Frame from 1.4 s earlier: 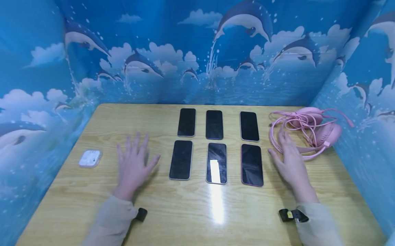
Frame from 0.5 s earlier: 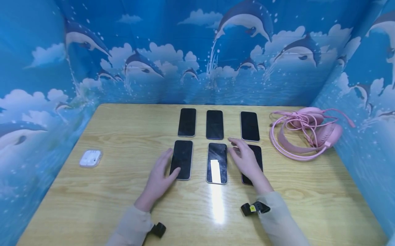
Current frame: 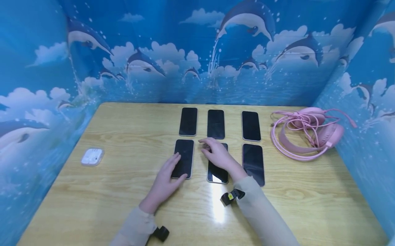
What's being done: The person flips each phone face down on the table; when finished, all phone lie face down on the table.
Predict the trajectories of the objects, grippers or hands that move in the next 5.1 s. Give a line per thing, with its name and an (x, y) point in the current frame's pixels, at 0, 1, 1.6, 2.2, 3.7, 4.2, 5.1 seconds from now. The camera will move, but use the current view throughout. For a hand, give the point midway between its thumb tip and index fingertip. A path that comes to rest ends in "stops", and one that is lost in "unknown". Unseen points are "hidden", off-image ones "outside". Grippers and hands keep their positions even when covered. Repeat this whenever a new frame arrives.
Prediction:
left hand: (182, 165) (185, 170) (185, 168) (181, 166) (174, 169) (176, 169) (179, 169)
right hand: (200, 145) (189, 146) (190, 144) (185, 140) (180, 142) (181, 142) (187, 143)

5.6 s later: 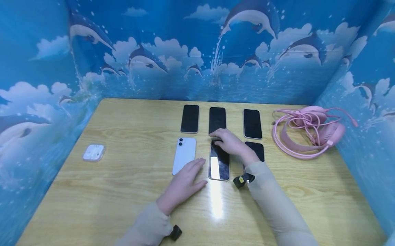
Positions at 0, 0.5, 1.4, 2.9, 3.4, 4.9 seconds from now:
left hand: (205, 170) (215, 173) (216, 173) (211, 167) (212, 168) (234, 172)
right hand: (211, 139) (226, 142) (227, 144) (209, 139) (209, 141) (246, 141)

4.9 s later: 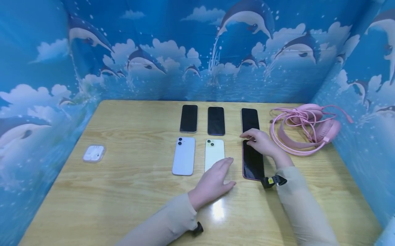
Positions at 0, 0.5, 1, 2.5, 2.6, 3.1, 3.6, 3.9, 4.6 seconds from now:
pink phone: (253, 161) (253, 161) (254, 161) (254, 155) (253, 155) (250, 158) (255, 159) (261, 159) (261, 159)
left hand: (233, 170) (248, 169) (248, 170) (252, 164) (251, 163) (245, 164) (247, 164) (252, 164) (253, 165)
right hand: (244, 140) (260, 143) (260, 147) (246, 138) (244, 138) (240, 139) (243, 142) (246, 142) (246, 144)

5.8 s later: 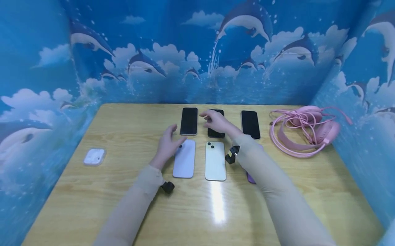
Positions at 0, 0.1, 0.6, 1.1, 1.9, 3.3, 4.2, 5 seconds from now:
left hand: (181, 131) (178, 129) (180, 131) (181, 131) (180, 130) (182, 130) (182, 128) (203, 127)
right hand: (201, 120) (198, 116) (195, 112) (194, 113) (192, 108) (180, 118) (191, 113) (222, 112)

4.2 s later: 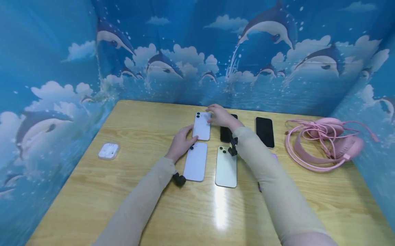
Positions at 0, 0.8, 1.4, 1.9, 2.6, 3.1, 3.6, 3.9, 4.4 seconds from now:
blue phone: (228, 130) (228, 130) (230, 128) (231, 128) (235, 126) (232, 126) (231, 127) stops
left hand: (195, 130) (217, 131) (226, 134) (226, 134) (232, 135) (231, 131) (228, 132) (227, 133) (226, 135)
right hand: (206, 116) (236, 116) (235, 118) (238, 118) (237, 111) (231, 110) (228, 115) (226, 117) (226, 120)

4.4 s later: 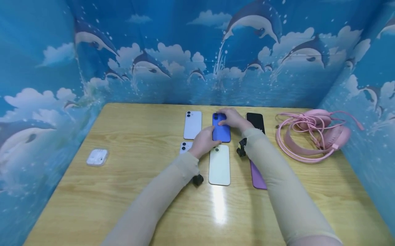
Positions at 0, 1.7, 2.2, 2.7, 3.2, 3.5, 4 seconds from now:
left hand: (217, 133) (249, 137) (249, 136) (249, 136) (251, 137) (250, 129) unknown
right hand: (216, 117) (259, 121) (263, 123) (264, 120) (256, 113) (253, 112) unknown

